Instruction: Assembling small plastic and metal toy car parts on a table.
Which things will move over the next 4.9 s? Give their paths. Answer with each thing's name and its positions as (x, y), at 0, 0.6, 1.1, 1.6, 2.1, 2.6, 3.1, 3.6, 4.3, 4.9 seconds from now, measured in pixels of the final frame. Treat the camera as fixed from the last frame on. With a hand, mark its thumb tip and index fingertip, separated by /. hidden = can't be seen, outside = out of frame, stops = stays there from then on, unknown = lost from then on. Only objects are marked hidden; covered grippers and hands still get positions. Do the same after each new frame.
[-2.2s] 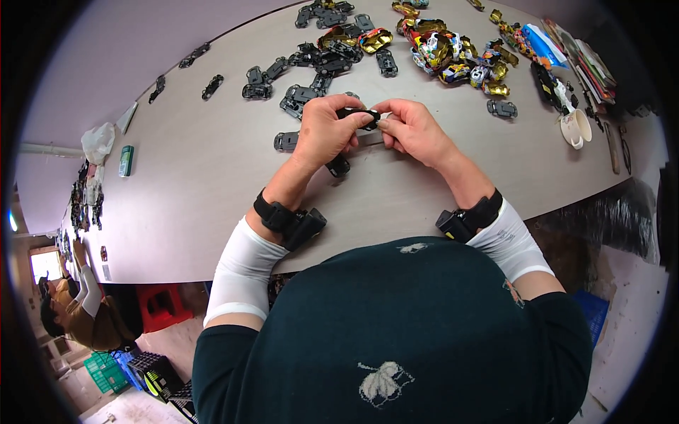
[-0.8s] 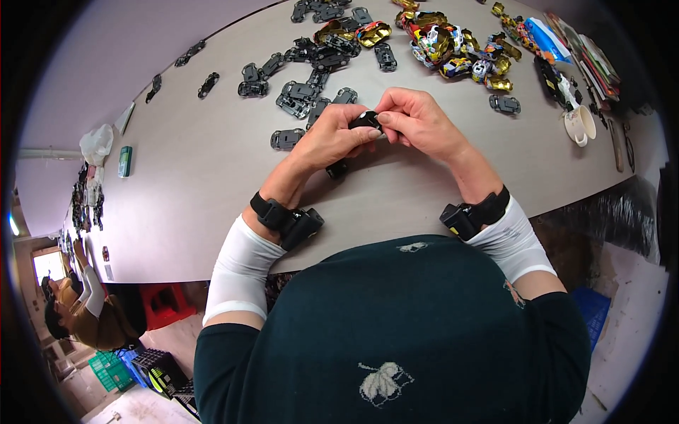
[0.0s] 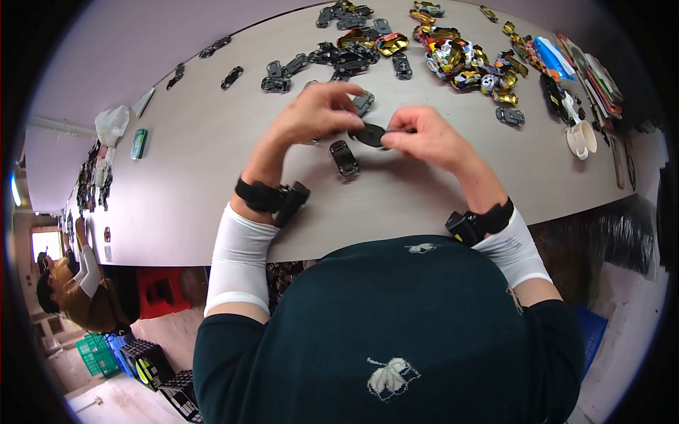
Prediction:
black toy car: (369, 135) (336, 135) hidden hidden hidden hidden hidden hidden hidden hidden
black toy car chassis: (344, 158) (342, 129) (341, 108) (365, 100) (349, 94) (367, 118) (375, 135) (366, 127) (357, 103) (360, 106)
orange and yellow car shell: hidden hidden hidden (493, 81) (493, 81) (489, 90) (389, 116) (389, 130) (389, 101) (385, 100)
left hand: (358, 121)/(359, 102) (340, 103)/(342, 93) (332, 89)/(338, 82) (357, 108)/(362, 100) (337, 92)/(341, 79) (355, 110)/(364, 99) (370, 125)/(385, 119) (355, 107)/(379, 110) (349, 96)/(359, 85) (355, 100)/(364, 88)
right hand: (385, 140)/(390, 143) (367, 139)/(371, 133) (351, 123)/(343, 109) (381, 92)/(387, 99) (403, 105)/(410, 110) (493, 91)/(494, 91) (408, 101)/(399, 91) (401, 132)/(392, 118) (387, 113)/(389, 109) (382, 117)/(384, 108)

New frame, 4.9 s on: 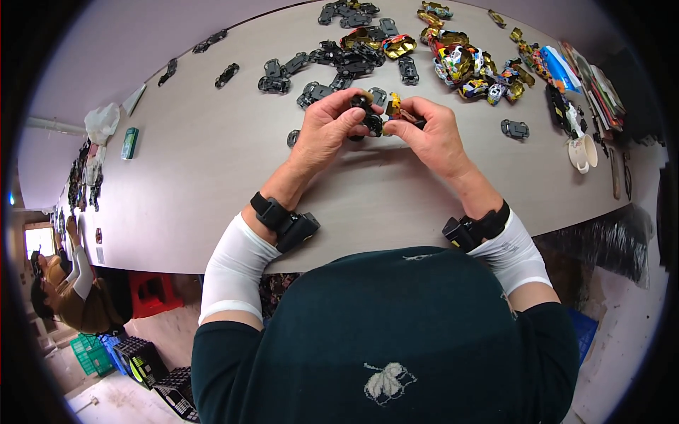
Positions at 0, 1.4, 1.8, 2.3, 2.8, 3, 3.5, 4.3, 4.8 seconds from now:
black toy car chassis: (367, 114) (361, 124) (372, 117) (366, 127) (368, 128) (371, 136) (374, 139) (374, 130) (365, 129)
orange and yellow car shell: (394, 110) (380, 120) (376, 111) hidden hidden hidden hidden hidden hidden
small black screwdriver: (416, 122) (402, 128) (403, 125) hidden hidden hidden hidden hidden hidden
left hand: (362, 107)/(370, 94) (379, 133)/(381, 106) (374, 110)/(379, 95) (362, 118)/(367, 113) (362, 119)/(366, 115) (370, 130)/(372, 125) (378, 144)/(382, 140) (378, 133)/(381, 134) (364, 117)/(369, 109)
right hand: (388, 126)/(390, 116) (382, 141)/(390, 125) (380, 130)/(390, 115) (393, 126)/(385, 122) (393, 135)/(386, 132) (391, 137)/(383, 135) (394, 141)/(389, 142) (393, 130)/(382, 129) (393, 137)/(383, 135)

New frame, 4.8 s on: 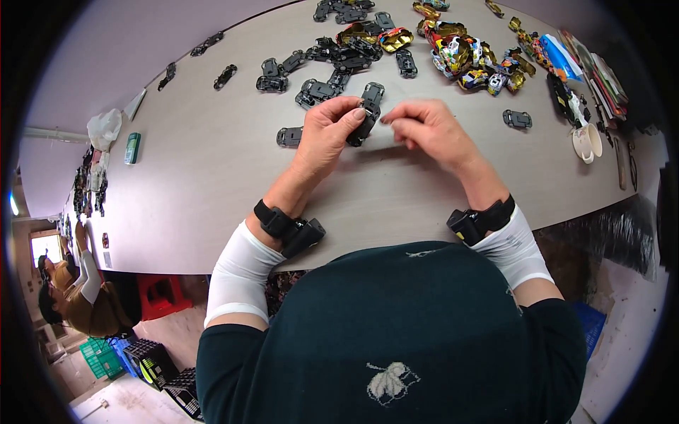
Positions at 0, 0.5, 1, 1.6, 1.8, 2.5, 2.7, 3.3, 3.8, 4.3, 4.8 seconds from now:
black toy car chassis: (363, 124) (372, 126) (371, 126) (372, 127) (378, 131) (199, 235) stops
black toy car chassis: hidden hidden hidden hidden hidden (351, 117) (345, 108) (350, 119) (367, 124) (374, 131) (366, 108)
left hand: (363, 111)/(367, 103) (374, 124)/(379, 118) (374, 122)/(380, 118) (375, 116)/(382, 112) (379, 122)/(382, 113) (319, 115)/(322, 110) (339, 110)/(342, 103) (347, 124)/(353, 117) (371, 124)/(370, 117) (378, 125)/(377, 122) (361, 94)/(364, 95)
right hand: (392, 131)/(383, 129) (396, 124)/(389, 124) (390, 123)/(385, 125) (396, 117)/(387, 109) (387, 138)/(381, 120) (357, 140)/(367, 127) (363, 123)/(371, 114) (394, 99)/(389, 97) (465, 76)/(455, 65) (458, 65)/(452, 57) (380, 119)/(383, 114)

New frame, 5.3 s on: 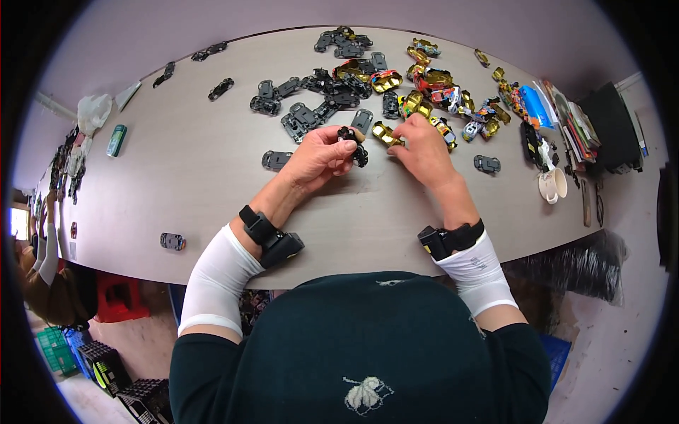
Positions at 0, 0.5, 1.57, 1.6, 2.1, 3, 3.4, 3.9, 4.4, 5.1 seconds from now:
small black screwdriver: hidden hidden (408, 147) (408, 148) (399, 152) (390, 157) (398, 158) (394, 164) (391, 157) hidden
black toy car chassis: (354, 146) (350, 146) (352, 138) (352, 138) (355, 142) (356, 153) (373, 149) (370, 153) (359, 153) (353, 156)
teal and white car shell with gold interior: (386, 135) (370, 140) (391, 138) (391, 139) (385, 142) (371, 152) (367, 145) (366, 150) (361, 147) hidden
left hand: (356, 142)/(360, 140) (350, 142)/(361, 135) (349, 138)/(357, 124) (349, 138)/(357, 123) (354, 143)/(361, 128) (374, 168)/(377, 145) (373, 159)/(378, 139) (374, 162)/(377, 148) (363, 147)/(362, 146) (356, 158)/(363, 152)
right hand: (394, 145)/(397, 137) (385, 146)/(386, 150) (388, 145)/(390, 137) (388, 144)/(390, 137) (377, 153)/(383, 143) (366, 172)/(380, 161) (368, 163)/(381, 141) (371, 169)/(370, 140) (370, 165)/(374, 147) (374, 161)/(369, 160)

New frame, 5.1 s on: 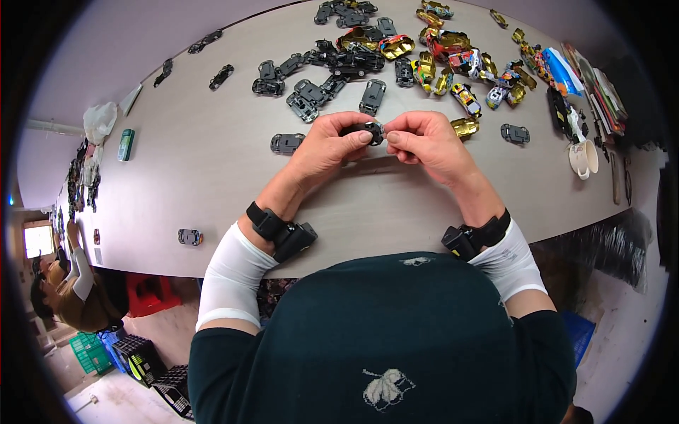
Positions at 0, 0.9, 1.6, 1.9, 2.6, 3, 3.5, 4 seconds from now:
left hand: (370, 134)/(377, 127) (375, 136)/(379, 128) (373, 137)/(377, 131) (361, 121)/(362, 113) (379, 137)/(387, 131) stops

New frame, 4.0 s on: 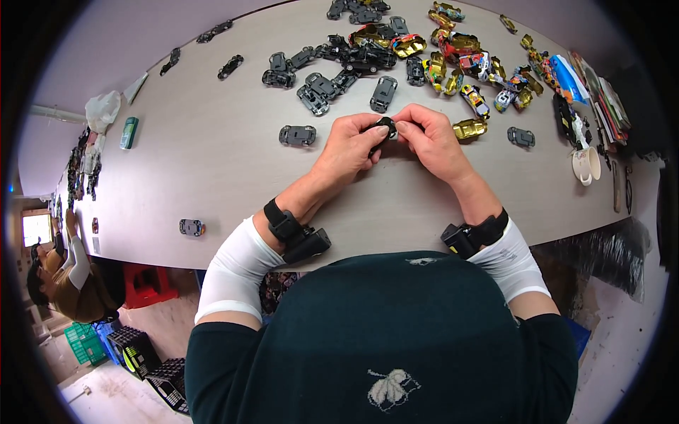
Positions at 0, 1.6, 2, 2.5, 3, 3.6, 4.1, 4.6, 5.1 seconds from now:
small black screwdriver: hidden (390, 137) hidden hidden hidden hidden hidden hidden (423, 117)
black toy car chassis: (384, 130) (206, 173) stops
black toy car chassis: (297, 136) (297, 136) (297, 137) (334, 113) (371, 105) (366, 121) (369, 124) (371, 121) (364, 110)
yellow and green car shell: hidden (453, 82) (453, 82) (453, 82) (453, 82) (438, 70) (396, 112) (404, 99) (402, 107)
left hand: (387, 131)/(394, 129) (422, 197)/(422, 192) (277, 160)/(277, 155) (331, 123)/(334, 106) (359, 109)/(358, 106) (364, 113)/(372, 102) (370, 120)/(378, 99) (364, 119)/(380, 97) (357, 107)/(367, 89)
right hand: (399, 125)/(395, 127) (372, 152)/(385, 143) (325, 141)/(328, 129) (350, 119)/(355, 131) (379, 122)/(389, 132) (436, 89)/(448, 86) (411, 117)/(408, 117) (402, 96)/(398, 98) (396, 124)/(397, 112)

